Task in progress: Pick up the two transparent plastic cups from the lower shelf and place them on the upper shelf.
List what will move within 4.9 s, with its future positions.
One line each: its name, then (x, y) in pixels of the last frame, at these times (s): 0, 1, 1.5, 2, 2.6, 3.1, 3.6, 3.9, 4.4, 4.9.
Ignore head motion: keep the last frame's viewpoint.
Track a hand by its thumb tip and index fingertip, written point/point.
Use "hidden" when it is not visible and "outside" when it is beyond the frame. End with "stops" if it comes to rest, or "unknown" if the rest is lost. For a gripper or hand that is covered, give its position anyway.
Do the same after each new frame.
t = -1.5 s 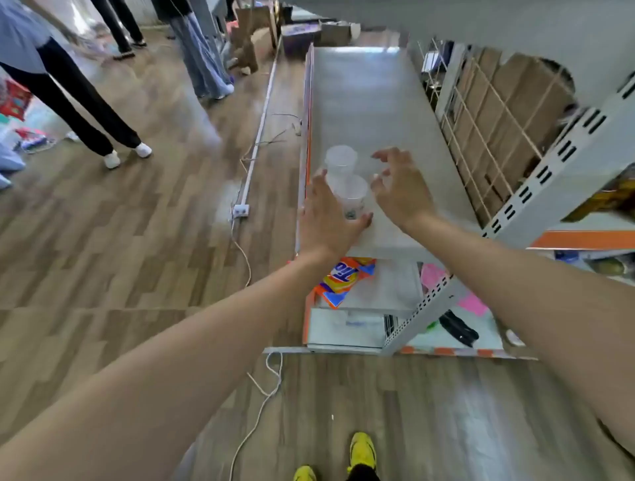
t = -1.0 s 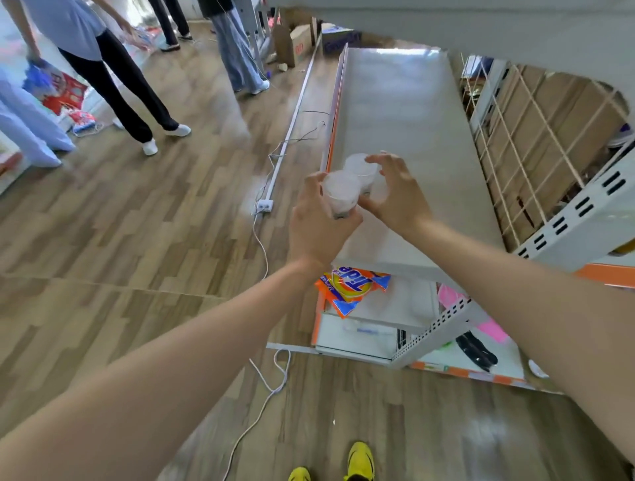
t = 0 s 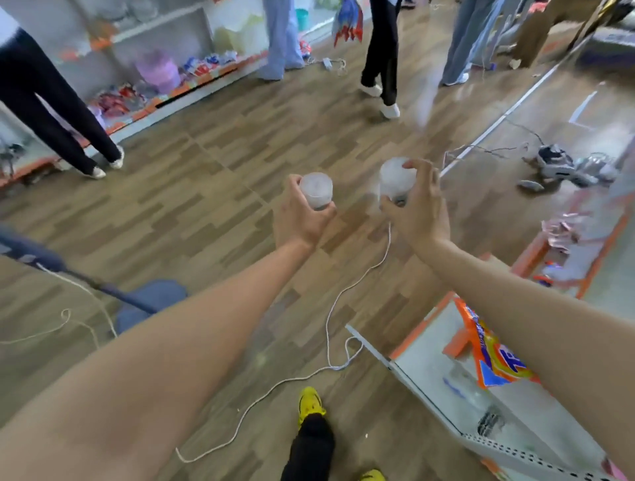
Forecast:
clear plastic cup with label: (316, 190) (200, 118) (189, 62) (160, 33) (150, 3) outside outside outside outside outside
clear plastic cup with label: (397, 181) (234, 104) (215, 53) (183, 25) outside outside outside outside outside outside
left hand: (334, 201)/(304, 182) (212, 123)/(191, 118) (199, 68)/(182, 63) (169, 39)/(152, 32) (158, 8)/(144, 4) outside outside outside outside outside
right hand: (385, 193)/(406, 169) (232, 112)/(241, 99) (213, 60)/(219, 50) (182, 32)/(187, 23) outside outside outside outside outside outside

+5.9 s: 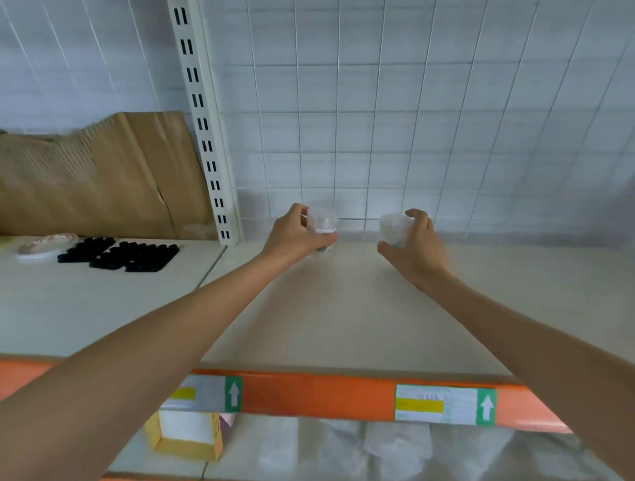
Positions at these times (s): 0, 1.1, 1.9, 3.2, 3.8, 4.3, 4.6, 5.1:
clear plastic cup with label: (322, 227) (308, 221) (278, 232) (260, 226) stops
clear plastic cup with label: (395, 230) (395, 236) (395, 236) (395, 236) (395, 236) (395, 236) (391, 238) (357, 237)
left hand: (336, 235)/(314, 219) (318, 226)/(314, 219) (254, 253)/(246, 245) (259, 254)/(230, 243) (271, 258)/(245, 250) (341, 253)/(342, 247) (337, 258)/(341, 251) (354, 237)/(348, 228)
right hand: (381, 244)/(408, 214) (307, 242)/(327, 215) (284, 252)/(292, 230) (266, 238)/(271, 232) (294, 231)/(293, 209) (389, 229)/(404, 201) (383, 261)/(391, 227) (345, 262)/(367, 233)

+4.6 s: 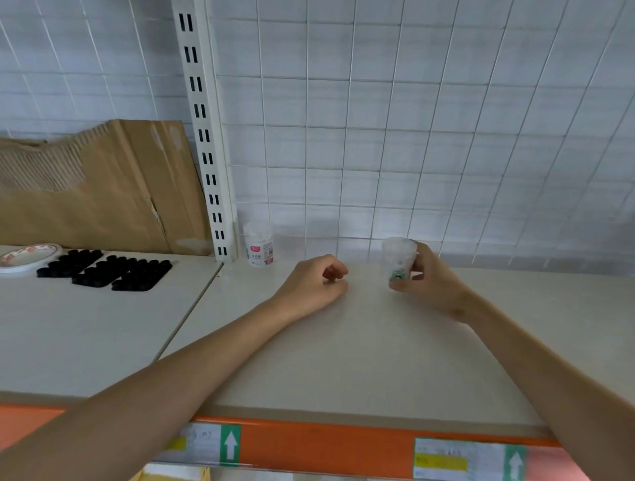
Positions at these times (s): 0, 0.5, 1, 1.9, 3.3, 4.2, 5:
clear plastic cup with label: (399, 263) (366, 263) (356, 258) (354, 261) (290, 245) stops
left hand: (342, 282)/(346, 274) (362, 262)/(355, 251) (343, 257)/(349, 246) (339, 273)/(336, 273) (285, 301)/(276, 285) (286, 298)/(275, 285) (466, 463)/(424, 374)
right hand: (390, 286)/(398, 250) (351, 289)/(374, 257) (364, 283)/(367, 249) (358, 287)/(357, 259) (287, 264)/(301, 247) (317, 276)/(333, 256) (490, 442)/(490, 383)

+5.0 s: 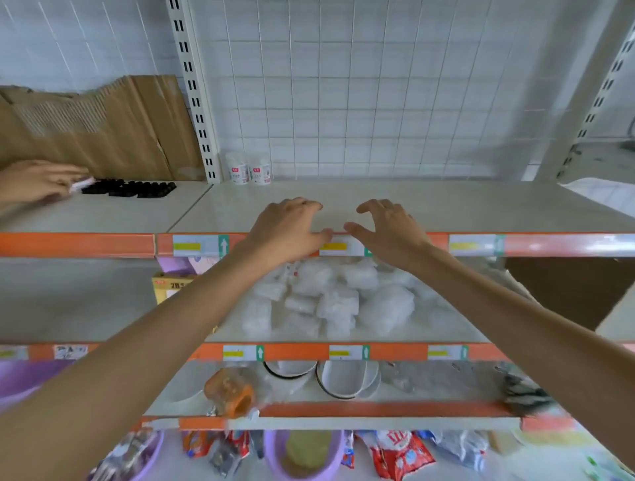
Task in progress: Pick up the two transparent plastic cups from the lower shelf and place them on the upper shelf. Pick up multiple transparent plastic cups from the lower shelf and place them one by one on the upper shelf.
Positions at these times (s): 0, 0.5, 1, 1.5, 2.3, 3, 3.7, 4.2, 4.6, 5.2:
clear plastic cup with label: hidden hidden (294, 270) (294, 270) (291, 260) (288, 277) (299, 326) (302, 303) (291, 207) (288, 171)
clear plastic cup with label: hidden hidden (321, 261) (313, 254) (308, 247) (315, 265) (332, 314) (346, 302) (344, 223) (326, 165)
left hand: (332, 227)/(321, 201) (351, 307)/(339, 272) (293, 308)/(285, 295) (288, 267)/(273, 267) (301, 261)/(283, 244) (294, 273)/(280, 262) (311, 327)/(295, 301) (310, 306)/(298, 278) (307, 217)/(295, 185) (301, 186)/(295, 166)
right hand: (347, 222)/(358, 208) (369, 300)/(375, 275) (346, 303)/(349, 287) (324, 251)/(320, 239) (314, 249)/(317, 235) (313, 267)/(317, 242) (327, 314)/(332, 282) (337, 316)/(344, 282) (333, 244)/(343, 206) (325, 182)/(336, 153)

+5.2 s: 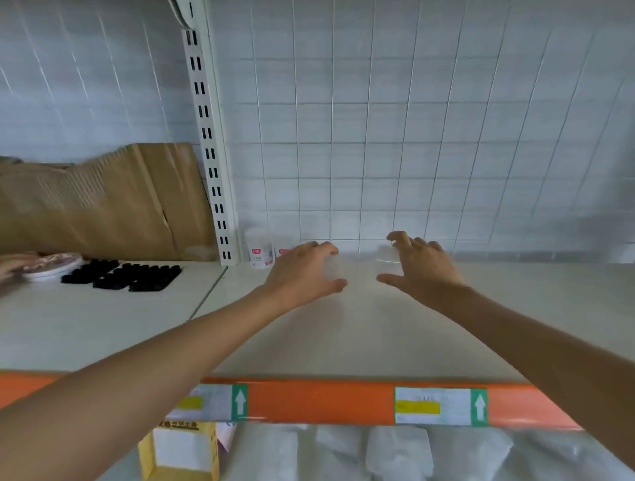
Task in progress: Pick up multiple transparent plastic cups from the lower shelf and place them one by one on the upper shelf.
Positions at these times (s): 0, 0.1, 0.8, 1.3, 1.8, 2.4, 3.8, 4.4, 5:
clear plastic cup with label: (333, 266) (334, 261) (337, 252) (330, 252) (334, 231) (334, 229) (327, 252) (315, 245) (313, 245)
clear plastic cup with label: (390, 261) (390, 257) (407, 249) stops
left hand: (346, 279)/(337, 250) (347, 272)/(336, 243) (355, 273)/(339, 237) (345, 274)/(339, 232) (320, 224)/(314, 230) (326, 233)/(325, 227) (314, 290)/(306, 279) stops
right hand: (377, 272)/(390, 233) (380, 267)/(392, 237) (349, 231)/(351, 224) (345, 243)/(335, 254) (344, 248)/(341, 233) (349, 245)/(344, 231) (324, 276)/(336, 254) (310, 266)/(327, 251) (308, 265)/(327, 252)

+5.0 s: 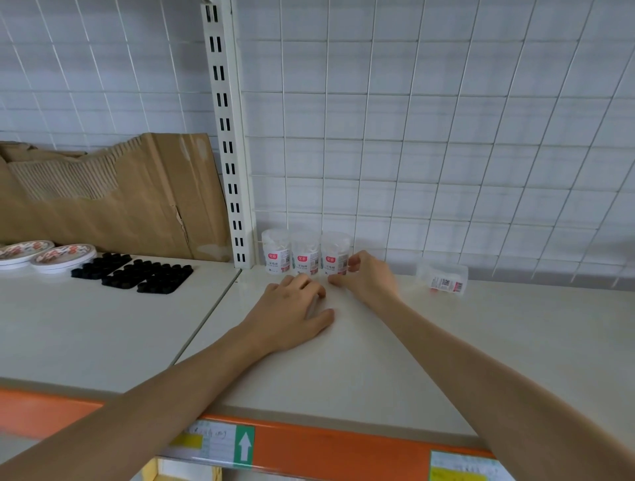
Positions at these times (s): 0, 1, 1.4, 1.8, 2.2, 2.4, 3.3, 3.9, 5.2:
clear plastic cup with label: (443, 278) (441, 278) (419, 285) (413, 269) (405, 264) (408, 263) (403, 271) (401, 255) (270, 270)
left hand: (333, 307)/(325, 293) (394, 289)/(394, 294) (394, 284)/(390, 297) (399, 260)/(396, 249) (390, 254)/(379, 241) (394, 254)/(394, 252) (402, 276)/(401, 263) (386, 258)/(390, 243) (264, 314)/(249, 291)
right hand: (328, 275)/(350, 262) (456, 268)/(444, 263) (425, 288)/(420, 272) (411, 282)/(409, 268) (421, 277)/(410, 261) (413, 284)/(404, 265) (406, 292)/(411, 271) (398, 282)/(403, 257) (273, 287)/(286, 278)

